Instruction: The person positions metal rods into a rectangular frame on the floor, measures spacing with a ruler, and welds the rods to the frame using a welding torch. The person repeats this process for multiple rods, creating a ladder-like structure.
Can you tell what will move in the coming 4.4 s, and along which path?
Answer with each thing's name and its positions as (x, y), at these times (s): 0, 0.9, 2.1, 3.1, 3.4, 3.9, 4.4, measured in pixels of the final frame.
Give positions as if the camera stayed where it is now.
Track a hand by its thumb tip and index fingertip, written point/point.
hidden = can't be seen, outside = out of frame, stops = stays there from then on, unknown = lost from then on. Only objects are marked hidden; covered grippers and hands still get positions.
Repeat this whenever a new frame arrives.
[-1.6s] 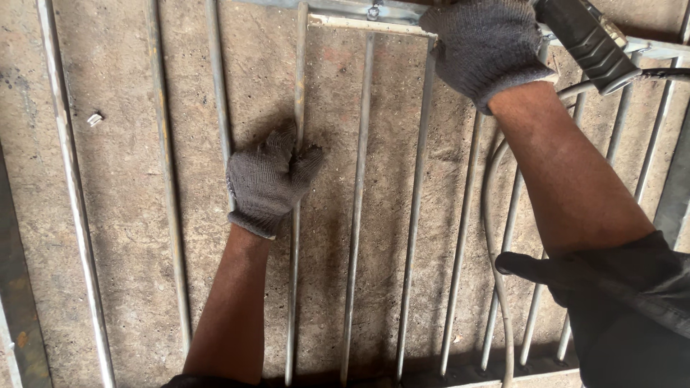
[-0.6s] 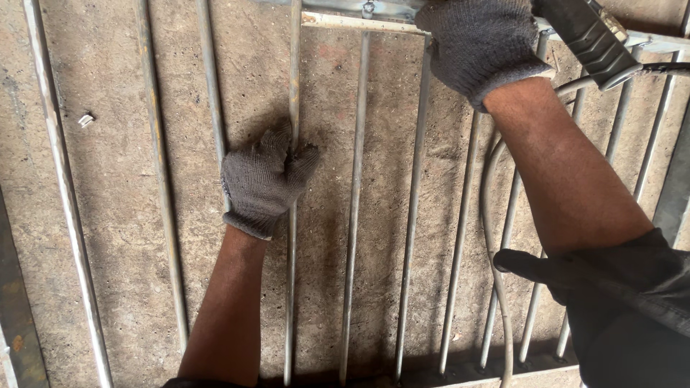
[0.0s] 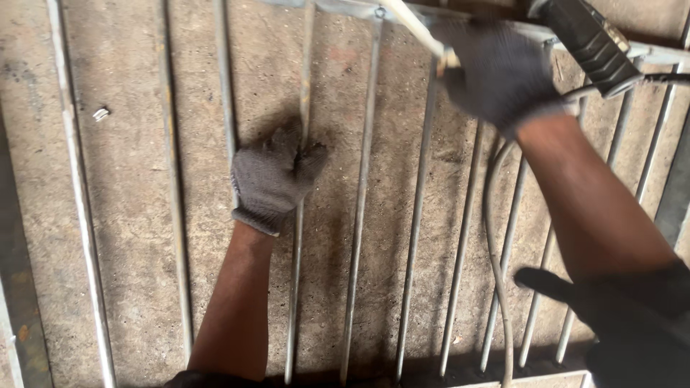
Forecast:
small yellow tape measure: (451, 63) (390, 192) stops
welding electrode holder with cable: (591, 45) outside (476, 206) (475, 195) (472, 193) (485, 192) (557, 11)
round steel rod: (300, 196) (299, 214) (287, 216) (287, 221) (291, 220) (289, 219) (283, 216)
left hand: (322, 138)/(304, 134) (320, 141)/(299, 116) (317, 139)/(299, 111) (313, 154)/(299, 129) (308, 140)/(295, 135) (312, 142)/(295, 122) (306, 143)/(289, 115)
right hand: (441, 79)/(431, 46) (566, 24)/outside (466, 251)/(472, 193) (465, 238)/(472, 181) (465, 236)/(468, 183) (462, 213)/(471, 171) (537, 40)/(572, 17)

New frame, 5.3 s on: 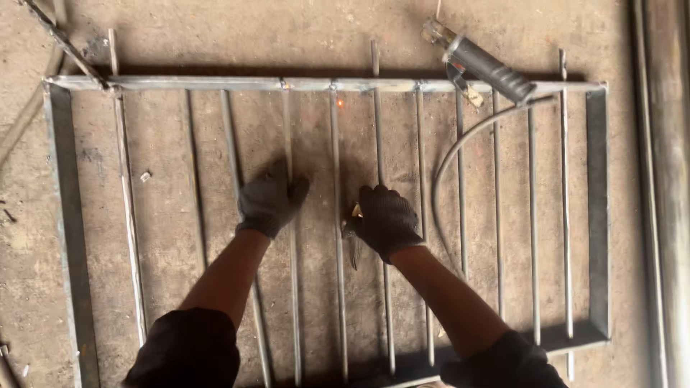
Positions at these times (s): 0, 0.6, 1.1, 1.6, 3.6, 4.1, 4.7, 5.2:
small yellow tape measure: (359, 214) (322, 329) (343, 330) (353, 330) (365, 300) (364, 298) (361, 302) (351, 320)
round steel rod: (293, 237) (292, 294) (292, 294) (292, 294) (292, 294) (292, 294) (292, 294) (305, 280)
round steel rod: (247, 237) (247, 237) (247, 237) (247, 237) hidden hidden (259, 248) (263, 256)
left hand: (303, 173)/(287, 156) (302, 290)/(321, 287) (311, 299)/(308, 294) (297, 273)/(303, 273) unknown
right hand: (345, 222)/(361, 205) (300, 311)/(306, 292) (334, 334)/(339, 284) (349, 321)/(354, 285) (353, 289)/(359, 281) (354, 287)/(361, 281) (346, 294)/(369, 265) (341, 308)/(346, 295)

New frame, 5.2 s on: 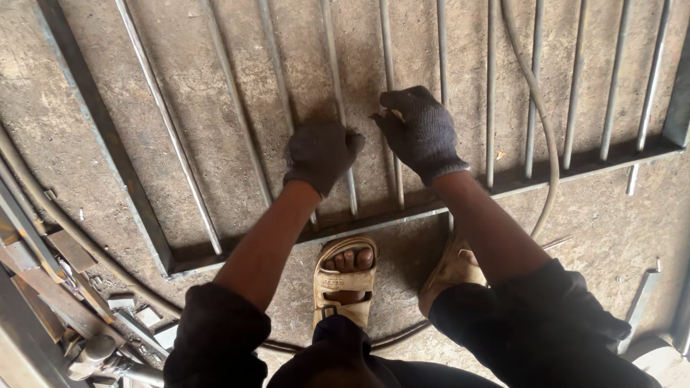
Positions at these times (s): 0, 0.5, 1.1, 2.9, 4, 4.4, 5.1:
small yellow tape measure: (395, 114) (414, 109) (413, 106) (376, 110) (384, 120) (390, 29) outside
round steel rod: (333, 65) (333, 64) (325, 49) (336, 45) stops
round steel rod: (279, 75) (279, 75) (279, 75) (286, 65) (280, 60) (287, 62) (288, 61)
left hand: (362, 135)/(346, 148) (362, 133)/(341, 151) (357, 133)/(334, 149) outside (289, 2)/outside outside outside
right hand: (379, 115)/(383, 99) (396, 107)/(404, 92) (394, 108)/(402, 87) (357, 121)/(365, 95) (366, 131)/(369, 106) (371, 38)/(373, 13) outside

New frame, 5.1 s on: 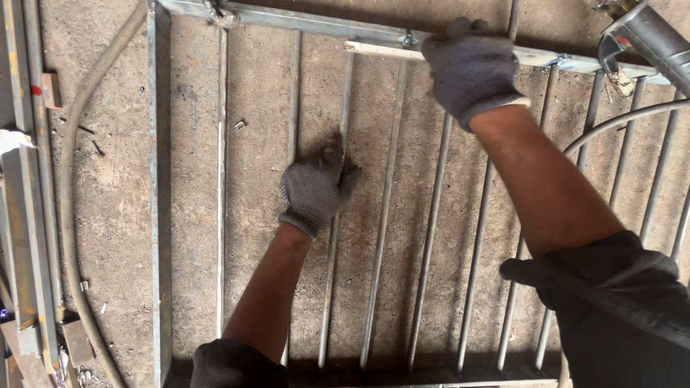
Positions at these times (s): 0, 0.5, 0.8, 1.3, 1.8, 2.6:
small yellow tape measure: (442, 57) (475, 48) (464, 57) (460, 60) (460, 63) (457, 65)
right hand: (445, 78)/(441, 60) (483, 63)/(466, 41) (477, 67)/(469, 57) (469, 79)/(459, 63) stops

